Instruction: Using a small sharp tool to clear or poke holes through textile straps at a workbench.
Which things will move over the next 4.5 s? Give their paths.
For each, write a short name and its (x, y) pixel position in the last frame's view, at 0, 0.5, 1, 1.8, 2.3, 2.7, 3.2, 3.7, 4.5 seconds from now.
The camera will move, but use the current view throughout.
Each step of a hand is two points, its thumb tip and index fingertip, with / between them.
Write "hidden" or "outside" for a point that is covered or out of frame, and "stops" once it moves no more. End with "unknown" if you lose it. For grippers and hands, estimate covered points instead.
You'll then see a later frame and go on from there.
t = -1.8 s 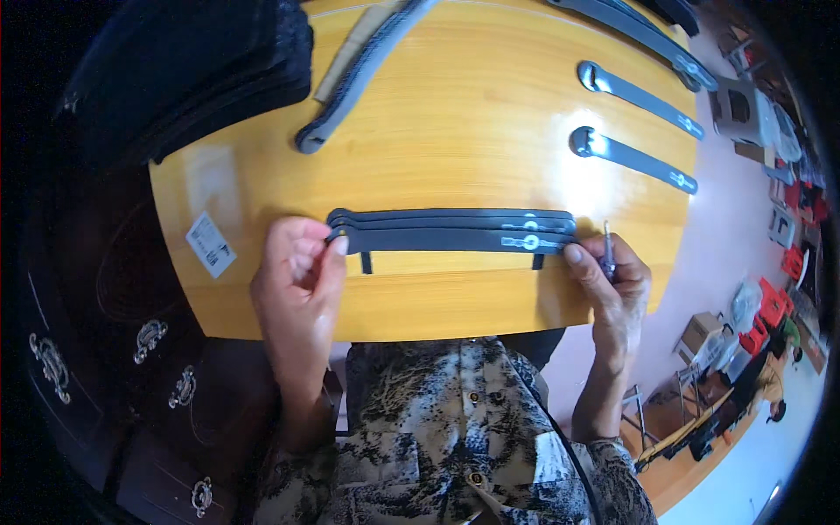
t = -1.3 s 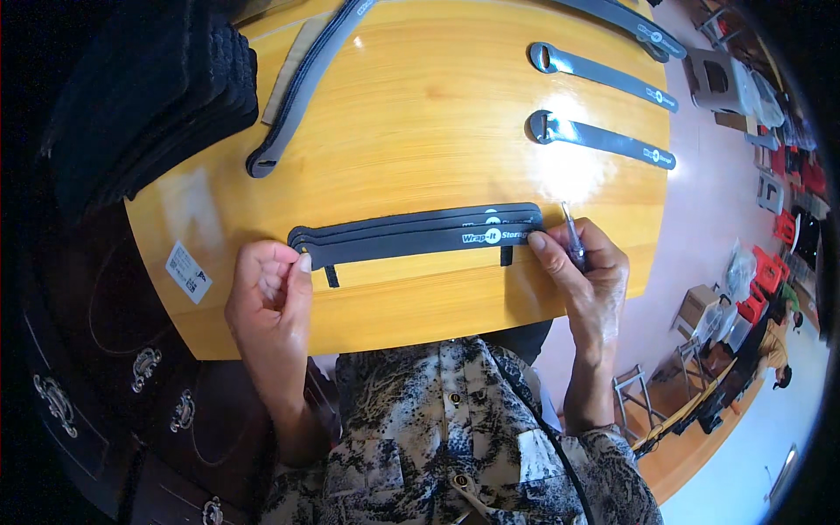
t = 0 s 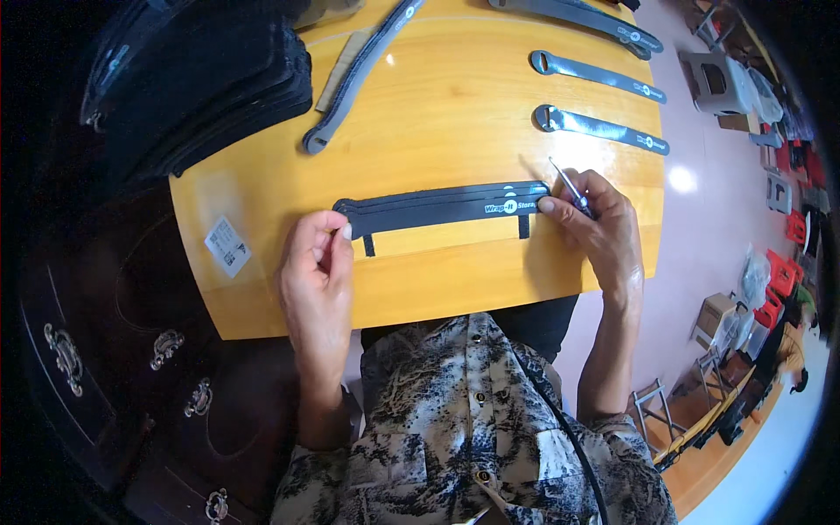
small purple-handled pick tool: (574, 190) (524, 164) (500, 133) (557, 123) (553, 107) (602, 203) (582, 241) (602, 231) (603, 220)
gray strap with logo: (605, 130) (605, 130) (605, 130) (605, 130) (592, 121) (534, 209) (448, 274) (438, 246) (432, 227)
left hand: (343, 231)/(340, 225) (436, 223)/(437, 179) (457, 218)/(464, 165) (415, 195)/(400, 135) (501, 111)/(499, 88) (448, 207)/(439, 198) (360, 285)/(356, 272) (342, 270)/(340, 255) (338, 242)/(321, 231)
right hand: (545, 200)/(562, 204) (507, 173)/(522, 188) (486, 141)/(494, 161) (538, 133)/(543, 145) (552, 116)/(558, 108) (578, 211)/(590, 209) (553, 252)/(558, 247) (567, 243)/(568, 235) (569, 228)/(577, 227)

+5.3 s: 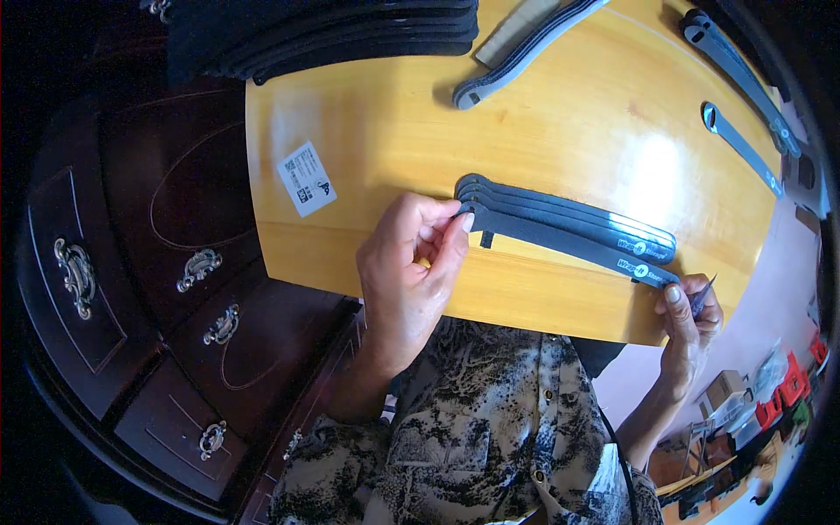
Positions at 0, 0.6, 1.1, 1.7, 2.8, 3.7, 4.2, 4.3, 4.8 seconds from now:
small purple-handled pick tool: (700, 298) (700, 301) (699, 292) (691, 288) (650, 226) (728, 163) (726, 131) (725, 150) (616, 286)
gray strap with logo: (575, 244) (581, 247) (600, 245) (596, 246) (603, 202) stops
gray strap with logo: (745, 148) (745, 148) (745, 148) (745, 148) (745, 148) (745, 148) (730, 160) (728, 175) (615, 311)
left hand: (467, 221)/(450, 210) (466, 218)/(454, 213) (475, 217)/(468, 221) (470, 220)/(463, 225) (556, 244)/(578, 196) (539, 226)/(564, 167) (536, 214)/(552, 152) (534, 213)/(549, 155) (558, 279)/(564, 257)
right hand: (673, 286)/(672, 292) (671, 282)/(672, 292) (670, 278)/(674, 287) (665, 277)/(670, 290) (638, 233)/(637, 245) (716, 165)/(717, 173) (718, 146)/(722, 136) (718, 166)/(721, 156) (607, 299)/(619, 283)

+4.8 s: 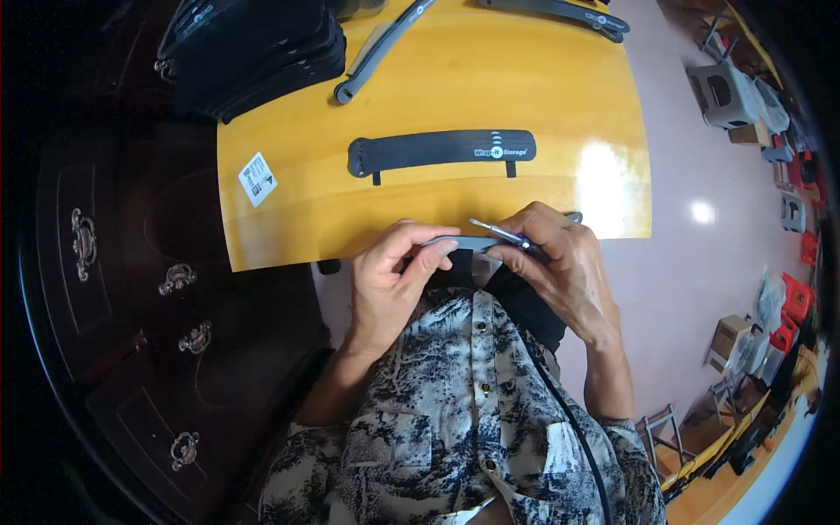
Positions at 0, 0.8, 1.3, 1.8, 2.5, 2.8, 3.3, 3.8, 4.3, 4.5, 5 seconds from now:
small purple-handled pick tool: (507, 236) (590, 209) (603, 226) (611, 223) (622, 227) (622, 227) (621, 227) (619, 228) (611, 220) (608, 218) (603, 216)
gray strap with logo: (488, 243) (456, 215) (441, 219) (439, 214) (443, 214) (444, 216) (445, 218) (448, 218) (458, 208) stops
left hand: (447, 250)/(447, 229) (371, 233)/(385, 226) (356, 237)/(348, 219) (358, 230)/(346, 222) (358, 229)/(347, 222) (360, 232)/(349, 224) (363, 232)/(349, 225) (360, 232)/(348, 229) (353, 229)/(344, 230) stops
right hand: (502, 251)/(511, 234) (565, 224)/(562, 225) (568, 238)/(579, 241) (577, 233)/(582, 234) (580, 234)/(586, 237) (581, 228)/(588, 234) (581, 229)/(587, 234) (576, 228)/(582, 233) (567, 221)/(575, 228) stops

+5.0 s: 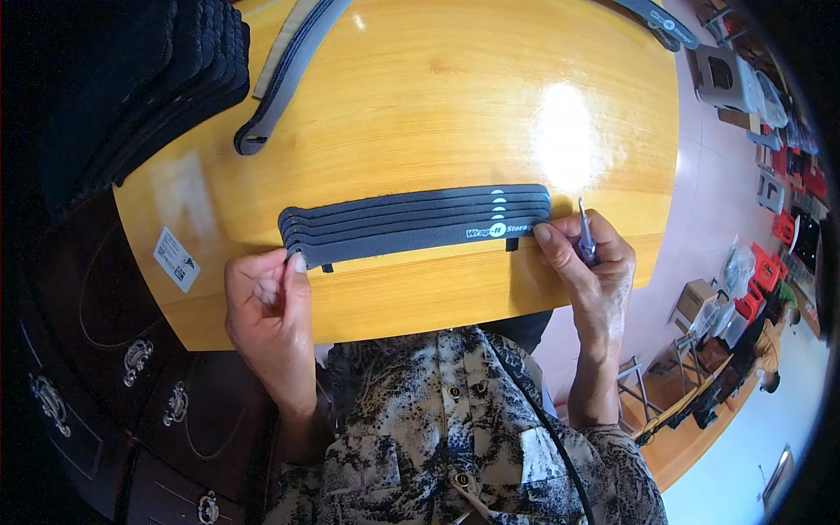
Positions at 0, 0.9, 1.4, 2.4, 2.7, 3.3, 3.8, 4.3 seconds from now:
small purple-handled pick tool: (585, 234) (592, 205) (515, 163) (459, 133) (477, 128) (593, 319) (643, 515) (585, 298)
gray strap with logo: (417, 239) (434, 184) stops
small stack of gray straps: (293, 66) (293, 66) (293, 66) (293, 66) (293, 66) outside (379, 24) (576, 201)
left hand: (296, 260)/(283, 263) (315, 247)/(309, 231) (420, 239)/(415, 172) unknown
right hand: (540, 232)/(548, 240) (551, 201)/(557, 216) (487, 167)/(490, 192) (444, 140)/(454, 169) (465, 134)/(467, 161) outside outside (557, 298)/(565, 271)

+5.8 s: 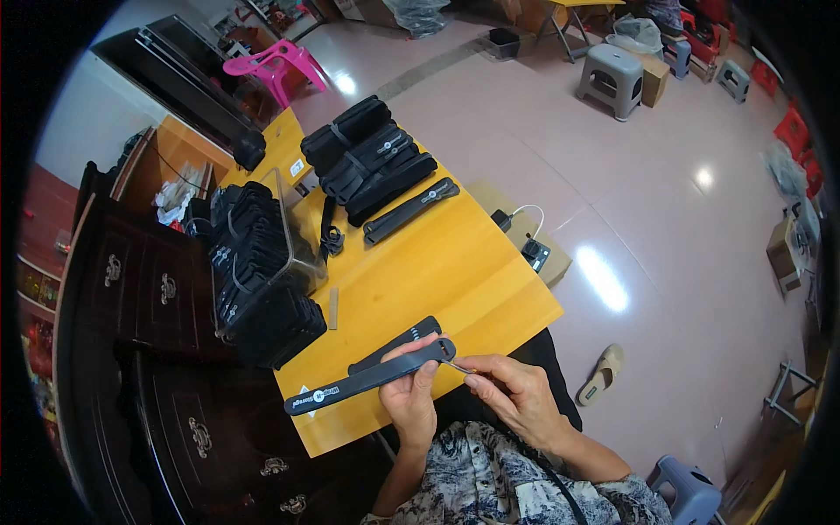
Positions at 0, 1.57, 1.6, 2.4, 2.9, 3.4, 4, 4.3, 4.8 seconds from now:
small purple-handled pick tool: (463, 370) (455, 373) (455, 373) (444, 361) (456, 362) (455, 363) (454, 376) (491, 339) (480, 367)
small stack of gray straps: (374, 375) (388, 395) (389, 395) (399, 401) (415, 403) (390, 394) (386, 359) (390, 343) (387, 346)
left hand: (435, 362)/(419, 343) (434, 369)/(413, 357) (434, 370)/(413, 358) (436, 369)/(413, 363) (448, 373)/(429, 367) (434, 375)/(420, 364) (429, 380)/(431, 362) (440, 360)/(443, 341) (437, 353)/(434, 334)
right hand: (474, 379)/(466, 360) (465, 381)/(457, 367) (464, 381)/(456, 368) (461, 375)/(455, 354) (461, 370)/(453, 363) (463, 367)/(459, 346) (468, 382)/(450, 369) (491, 350)/(485, 332) (487, 374)/(479, 360)

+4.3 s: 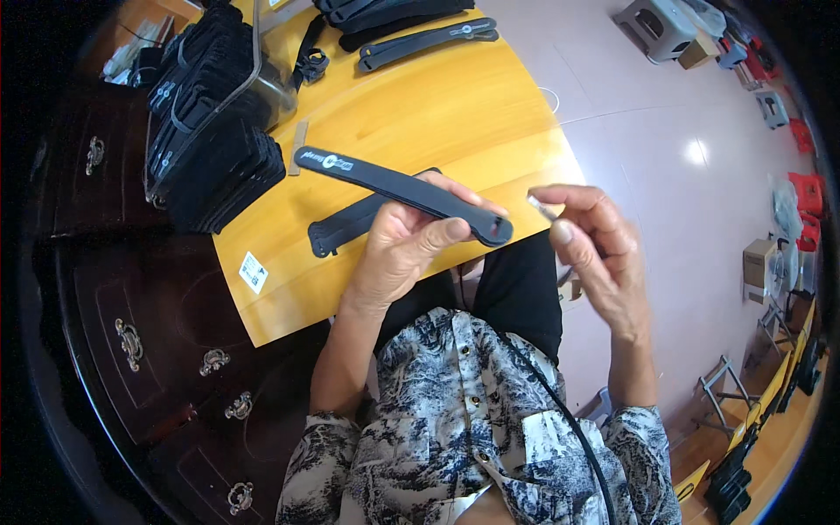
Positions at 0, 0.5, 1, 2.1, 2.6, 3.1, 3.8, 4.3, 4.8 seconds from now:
small purple-handled pick tool: (549, 214) (518, 248) (510, 251) (493, 249) (494, 250) (492, 247) (486, 243) (522, 223) (500, 249)
small stack of gray straps: (403, 189) (392, 194) (386, 204) (378, 243) (384, 249) (388, 252) (394, 274) (409, 269) (397, 258)
left hand: (470, 227)/(475, 202) (462, 217)/(459, 190) (466, 226)/(460, 196) (468, 235)/(441, 205) (469, 236)/(438, 208) (471, 233)/(443, 207) (463, 233)/(436, 218) (477, 243)/(454, 225) (469, 235)/(449, 219)
right hand: (550, 229)/(538, 202) (529, 261)/(516, 239) (529, 259)/(504, 245) (510, 262)/(496, 245) (508, 261)/(489, 241) (511, 257)/(487, 245) (501, 259)/(485, 239) (532, 242)/(526, 218) (516, 269)/(506, 243)

